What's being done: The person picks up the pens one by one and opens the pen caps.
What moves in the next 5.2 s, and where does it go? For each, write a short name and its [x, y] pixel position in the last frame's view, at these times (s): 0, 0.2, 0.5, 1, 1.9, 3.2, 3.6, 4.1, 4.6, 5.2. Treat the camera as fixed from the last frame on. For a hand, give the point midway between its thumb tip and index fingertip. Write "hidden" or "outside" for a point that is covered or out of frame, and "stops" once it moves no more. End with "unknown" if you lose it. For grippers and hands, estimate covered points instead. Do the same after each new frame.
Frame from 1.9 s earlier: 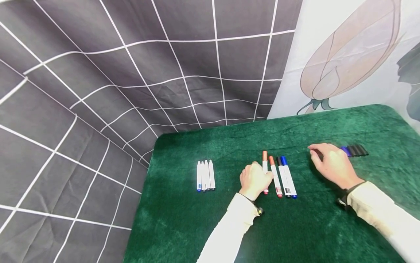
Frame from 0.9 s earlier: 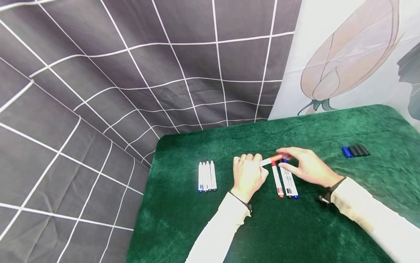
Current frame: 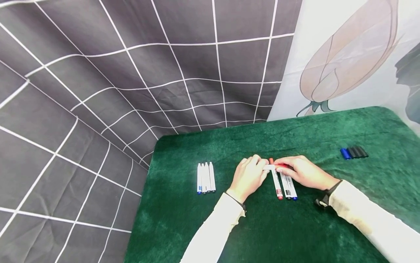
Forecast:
white marker with red end: [266, 167] [270, 169] [271, 171] [272, 175] [270, 174] hidden [253, 163] [243, 160] [228, 163] [217, 167]
red marker cap: [281, 167] [282, 169] [282, 170] [280, 173] [279, 173] [300, 156] [297, 159] [298, 160] [301, 159] [312, 157]
left hand: [271, 167] [273, 170] [275, 171] [275, 175] [272, 175] unknown
right hand: [279, 168] [278, 170] [279, 173] [278, 178] [278, 176] [304, 162] [298, 162] [299, 162] [303, 161] [313, 157]

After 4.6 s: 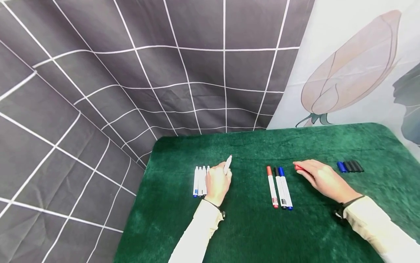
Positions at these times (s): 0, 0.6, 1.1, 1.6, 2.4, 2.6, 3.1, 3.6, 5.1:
white marker with red end: [226, 167] [216, 171] [215, 171] [214, 168] [215, 170] [214, 168] [212, 168] [211, 168] [213, 182]
red marker cap: [299, 168] [310, 166] [335, 162] [372, 163] [376, 162] [373, 162] [364, 163] [362, 163] hidden
left hand: [230, 168] [217, 174] [216, 177] [216, 176] [216, 177] [217, 176] [215, 175] [215, 175] [274, 188]
right hand: [301, 170] [311, 167] [340, 166] [373, 165] [385, 166] [385, 167] [378, 166] [375, 167] [343, 160]

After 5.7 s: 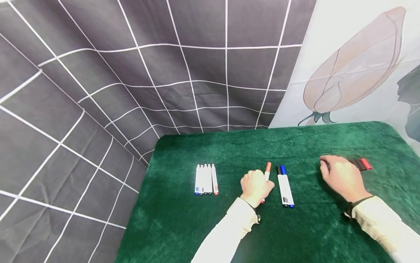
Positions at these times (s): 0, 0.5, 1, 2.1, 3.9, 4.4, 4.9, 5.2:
white marker with red end: [266, 180] [268, 177] [270, 176] [272, 176] hidden [252, 173] [247, 171] [241, 169]
red marker cap: [268, 167] [277, 168] [282, 171] [284, 176] hidden [304, 172] [299, 168] [300, 166]
left hand: [270, 184] [270, 180] [269, 178] [275, 176] unknown
right hand: [325, 161] [301, 164] [289, 169] [284, 178] unknown

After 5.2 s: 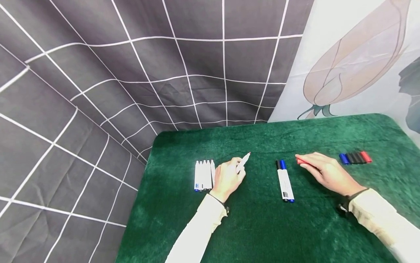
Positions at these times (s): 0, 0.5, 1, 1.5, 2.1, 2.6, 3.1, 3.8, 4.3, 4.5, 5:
white marker with red end: [241, 165] [234, 164] [230, 164] [227, 165] [223, 164] [220, 163] [218, 163] [218, 170] [218, 176] stops
red marker cap: [301, 161] [313, 158] [340, 152] [366, 146] [383, 145] [376, 153] [372, 155] stops
left hand: [245, 165] [237, 163] [232, 164] [229, 166] [226, 169] [223, 168] [221, 167] [222, 167] [234, 166] [245, 165] [275, 175]
right hand: [304, 162] [314, 161] [339, 154] [370, 142] [389, 141] [387, 154] [385, 156] [386, 155] [387, 152] [379, 147] [353, 142]

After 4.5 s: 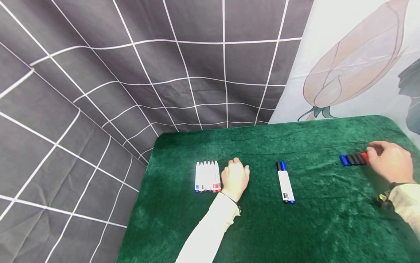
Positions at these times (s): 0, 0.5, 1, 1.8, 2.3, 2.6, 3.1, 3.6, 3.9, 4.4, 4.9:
white marker with black end: [282, 186] [282, 186] [281, 182] [266, 174] [261, 170] [261, 168] [263, 168] [266, 169] [269, 170] [270, 174] [268, 175]
black marker cap: [278, 166] [278, 166] [277, 165] [271, 164] [272, 163] [274, 164] [277, 166] [279, 169] [281, 169] [278, 174] [276, 174]
left hand: [246, 166] [275, 176] [282, 181] [268, 178] [262, 173] [260, 170] [261, 167] [266, 169] [269, 170] [274, 174] [273, 175]
right hand: [379, 148] [353, 143] [340, 149] [319, 155] [300, 158] [289, 163] [280, 169] [280, 170] [280, 171] [279, 175] [278, 176]

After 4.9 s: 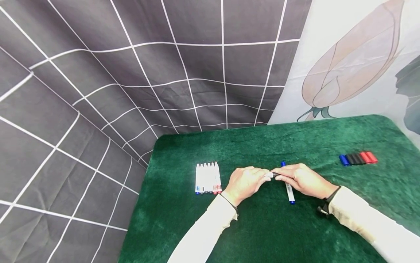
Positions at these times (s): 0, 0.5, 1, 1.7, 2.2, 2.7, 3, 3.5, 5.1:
white marker with black end: [268, 175] [268, 177] [266, 178] [256, 175] [251, 170] [241, 167] [237, 166] [232, 169] [219, 165]
black marker cap: [276, 175] [276, 176] [275, 176] [283, 172] [288, 168] [309, 157] [329, 153] [374, 150] hidden
left hand: [273, 176] [275, 179] [275, 179] [265, 176] [257, 171] [247, 165] [242, 166] [237, 169] [224, 172]
right hand: [278, 176] [280, 178] [281, 179] [289, 175] [292, 170] [310, 157] [334, 154] [376, 151] unknown

